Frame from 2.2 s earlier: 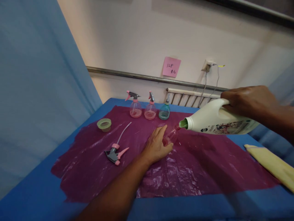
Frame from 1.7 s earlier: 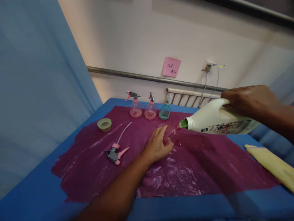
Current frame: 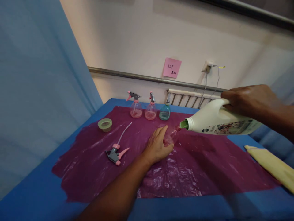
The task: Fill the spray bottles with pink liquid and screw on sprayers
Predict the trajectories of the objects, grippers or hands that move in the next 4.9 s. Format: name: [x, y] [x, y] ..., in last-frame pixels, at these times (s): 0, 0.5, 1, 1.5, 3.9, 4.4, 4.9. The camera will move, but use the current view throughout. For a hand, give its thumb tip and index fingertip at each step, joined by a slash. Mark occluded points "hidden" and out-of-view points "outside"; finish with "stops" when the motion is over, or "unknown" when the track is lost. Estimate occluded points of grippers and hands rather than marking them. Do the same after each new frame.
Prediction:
white detergent jug with green spout: [220, 119] [220, 119] [220, 119] [217, 121] [216, 126] stops
grey and pink sprayer head: [114, 156] [114, 156] [114, 156] [114, 156] [114, 156] [115, 163] [170, 100]
right hand: [223, 104]/[228, 104] [224, 103]/[229, 103] [223, 104]/[228, 104] [222, 108]/[226, 107] [165, 139]/[160, 137] [112, 158]/[114, 160] [165, 103]/[163, 86]

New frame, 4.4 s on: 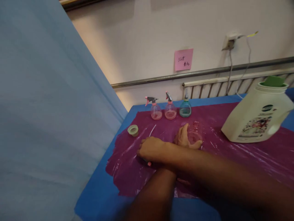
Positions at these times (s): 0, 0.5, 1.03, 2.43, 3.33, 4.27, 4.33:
grey and pink sprayer head: [149, 161] [188, 97] [202, 105] [194, 115] [195, 114] stops
left hand: [202, 144]/[188, 124] [199, 140]/[188, 123] [198, 139]/[187, 122] [201, 140]/[193, 120] [200, 139]/[191, 122] stops
right hand: [145, 156]/[147, 158] [184, 100]/[179, 83] [198, 109]/[199, 99] [193, 122]/[190, 118] [195, 121]/[199, 119] [192, 121]/[192, 116] [194, 119]/[193, 116]

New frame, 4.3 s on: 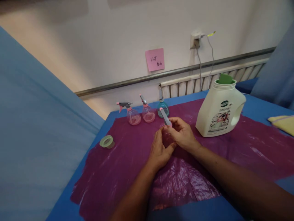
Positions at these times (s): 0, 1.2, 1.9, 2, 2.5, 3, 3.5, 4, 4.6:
left hand: [176, 143]/[168, 128] [175, 143]/[165, 130] [176, 143]/[163, 129] [176, 143]/[164, 129] [177, 143]/[164, 128] [176, 142]/[166, 129] [175, 142]/[165, 128] [174, 140]/[162, 127] [172, 139]/[162, 127]

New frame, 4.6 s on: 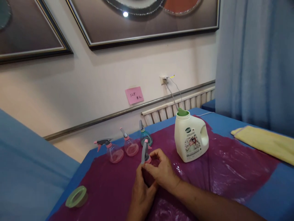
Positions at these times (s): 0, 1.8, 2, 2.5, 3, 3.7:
right hand: [145, 165]/[149, 158] [159, 164]/[159, 165] [160, 166]/[161, 168] [160, 173]/[164, 179] [159, 175]/[163, 182] [162, 181]/[155, 161]

